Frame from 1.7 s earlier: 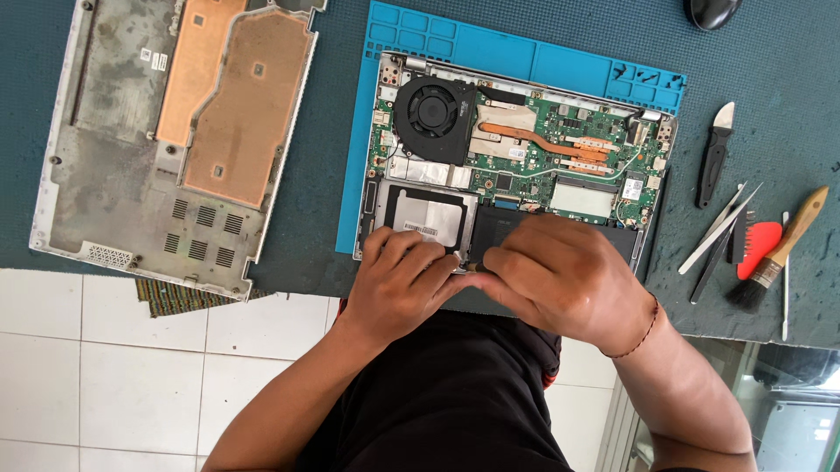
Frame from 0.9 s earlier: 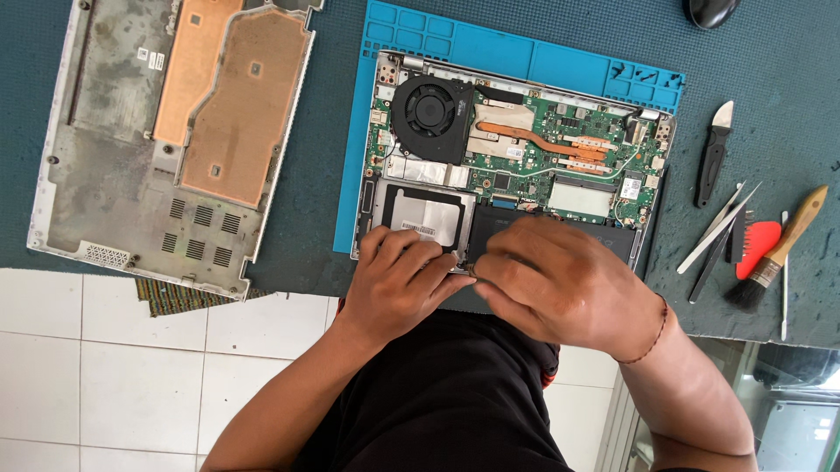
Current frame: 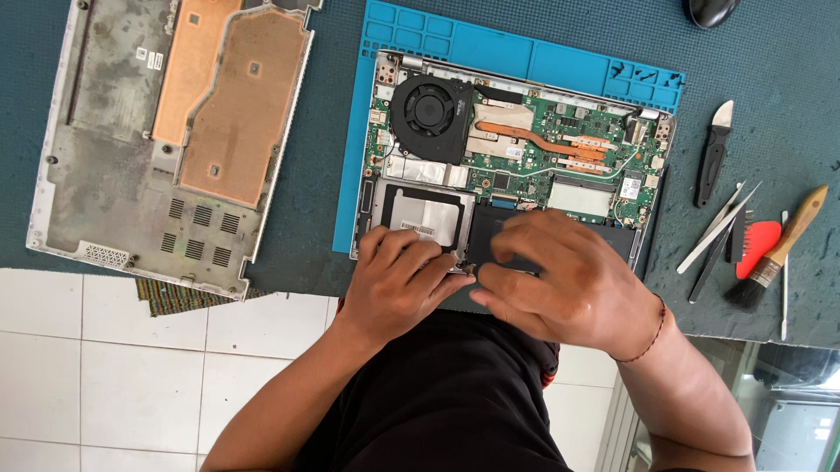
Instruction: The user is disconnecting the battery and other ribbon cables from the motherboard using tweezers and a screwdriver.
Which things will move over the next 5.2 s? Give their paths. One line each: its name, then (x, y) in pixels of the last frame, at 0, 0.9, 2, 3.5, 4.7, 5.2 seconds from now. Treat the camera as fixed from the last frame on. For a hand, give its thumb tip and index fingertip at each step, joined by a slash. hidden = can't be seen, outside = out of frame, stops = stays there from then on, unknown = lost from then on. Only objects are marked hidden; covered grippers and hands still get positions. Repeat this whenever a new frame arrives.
black and red screwdriver with brass-colored neck: (514, 266) hidden hidden (476, 269) (563, 239) (571, 251)
left hand: (474, 271)/(452, 262) (475, 271)/(454, 261) (472, 273)/(451, 262) (478, 273)/(451, 262) (478, 277)/(453, 260) (505, 271)/(506, 266)
right hand: (480, 283)/(478, 276) (472, 279)/(474, 270) (474, 277)/(470, 278) (485, 275)/(489, 268) (578, 227)/(592, 211) (592, 235)/(600, 238)

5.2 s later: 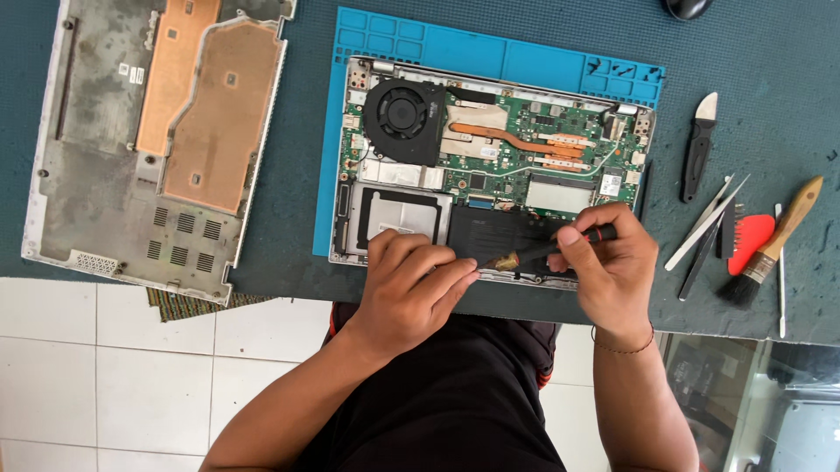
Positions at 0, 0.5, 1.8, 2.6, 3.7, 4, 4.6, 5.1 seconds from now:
black and red screwdriver with brass-colored neck: (546, 249) (558, 276) (673, 209) stops
black laptop battery: (529, 241) (529, 241) (529, 241) (534, 246) (540, 254) (537, 276) (543, 277) (542, 270)
left hand: (475, 271)/(476, 265) (515, 289)/(514, 291) (503, 279)/(479, 205) (488, 276)/(488, 212) (490, 282)/(489, 230) (497, 288)/(485, 265) (486, 282)/(495, 287) (483, 279)/(484, 283)
right hand: (569, 233)/(578, 235) (573, 261)/(580, 264) (669, 215)/(683, 209) (571, 278)/(601, 215) (577, 283)/(615, 227) (605, 292)/(620, 272) (617, 289)/(615, 296) (618, 280)/(615, 290)

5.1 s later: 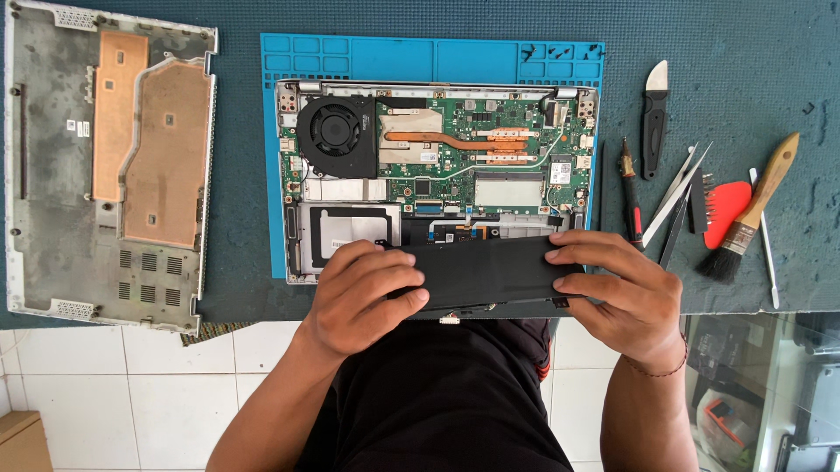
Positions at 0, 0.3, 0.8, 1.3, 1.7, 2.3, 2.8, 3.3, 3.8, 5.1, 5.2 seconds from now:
black laptop battery: (483, 274) (485, 297) (535, 213) (476, 262) (467, 264) (368, 226) (180, 196) (170, 204) (177, 204) stops
left hand: (423, 289)/(423, 294) (430, 313)/(424, 305) (440, 335)/(478, 296) (391, 260)/(376, 213) (364, 254)/(353, 227) (272, 275)/(261, 235) (199, 274)/(132, 250) (185, 272)/(121, 257) (180, 290)/(207, 292) (337, 232)/(309, 201) (338, 232)/(309, 199)
right hand: (564, 275)/(560, 286) (565, 301)/(567, 293) (609, 256)/(623, 239) (549, 277)/(562, 259) (540, 294)/(519, 256) (457, 195)/(454, 176) (220, 163)/(219, 107) (215, 169)/(195, 111) (330, 220)/(296, 189) (588, 198)/(591, 191) (588, 197)/(591, 191)

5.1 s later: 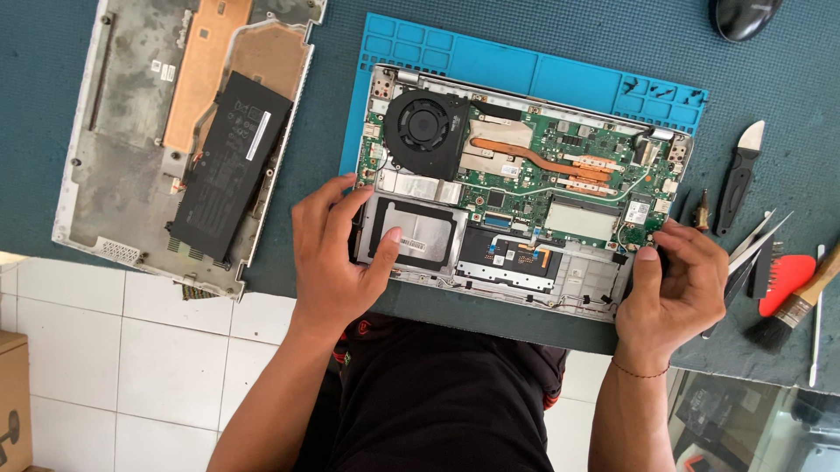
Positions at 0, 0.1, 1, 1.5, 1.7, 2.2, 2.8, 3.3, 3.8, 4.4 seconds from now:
left hand: (395, 229)/(373, 192) (396, 229)/(374, 190) (402, 225)/(380, 183) (406, 230)/(389, 183) (408, 230)/(388, 185) (411, 227)/(387, 185) (415, 227)/(390, 185) (417, 227)/(392, 185) (412, 229)/(388, 201) (508, 213)/(505, 186)
right hand: (654, 245)/(659, 240) (655, 245)/(658, 239) (654, 243)/(658, 237) (672, 254)/(676, 250) (698, 265)/(702, 260) (699, 261)/(716, 256) (698, 259)/(718, 248) (698, 259)/(717, 247) (701, 259)/(718, 249) (712, 262)/(719, 256)

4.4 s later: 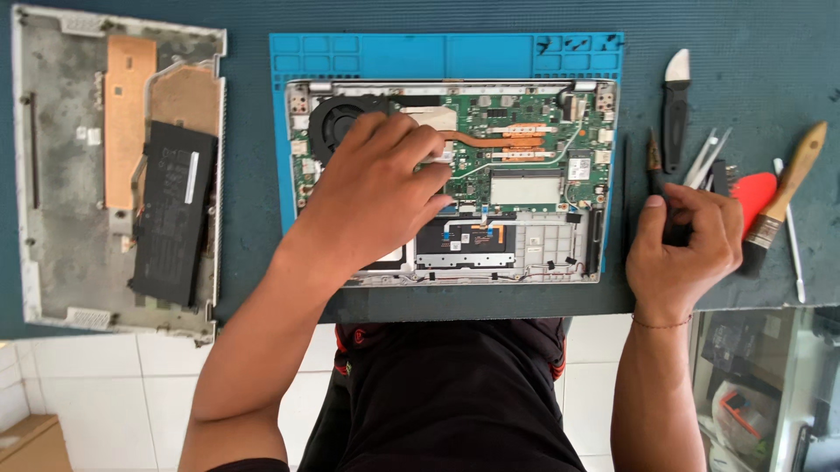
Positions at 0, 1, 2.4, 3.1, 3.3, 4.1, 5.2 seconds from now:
left hand: (445, 197)/(435, 172) (441, 207)/(436, 186) (438, 195)/(441, 203) (437, 194)/(436, 208) (432, 191)/(431, 207) (435, 182)/(444, 205) (413, 179)/(410, 198)
right hand: (661, 199)/(665, 192) (663, 199)/(663, 194) (663, 199)/(664, 195) (661, 198)/(662, 194) (661, 198)/(662, 194) (660, 200)/(667, 194) (448, 182)/(452, 200)

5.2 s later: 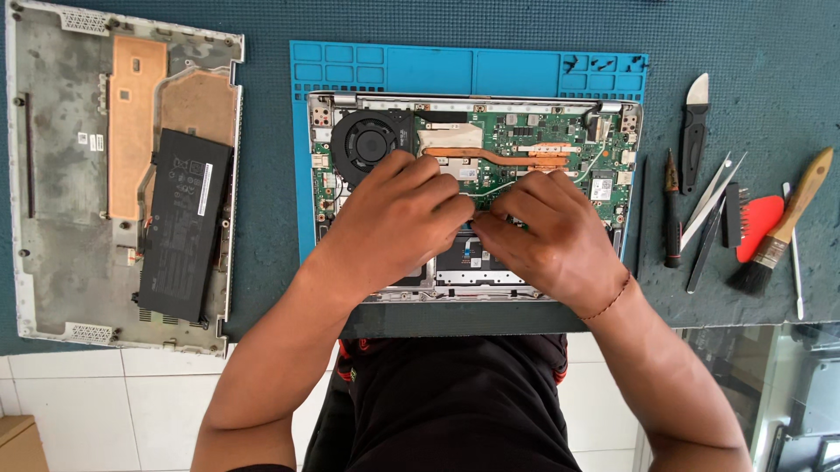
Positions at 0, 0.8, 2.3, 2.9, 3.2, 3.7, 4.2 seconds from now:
left hand: (443, 198)/(441, 218) (483, 210)/(466, 222) (443, 212)/(428, 199) (453, 222)/(438, 206) (451, 227)/(439, 212) (451, 237)/(446, 211) (476, 242)/(463, 215)
right hand: (483, 204)/(487, 223) (502, 216)/(506, 220) (486, 221)/(490, 221) (487, 212)/(494, 221) (487, 225)/(488, 220) (489, 232)/(493, 210) (504, 217)/(507, 217)

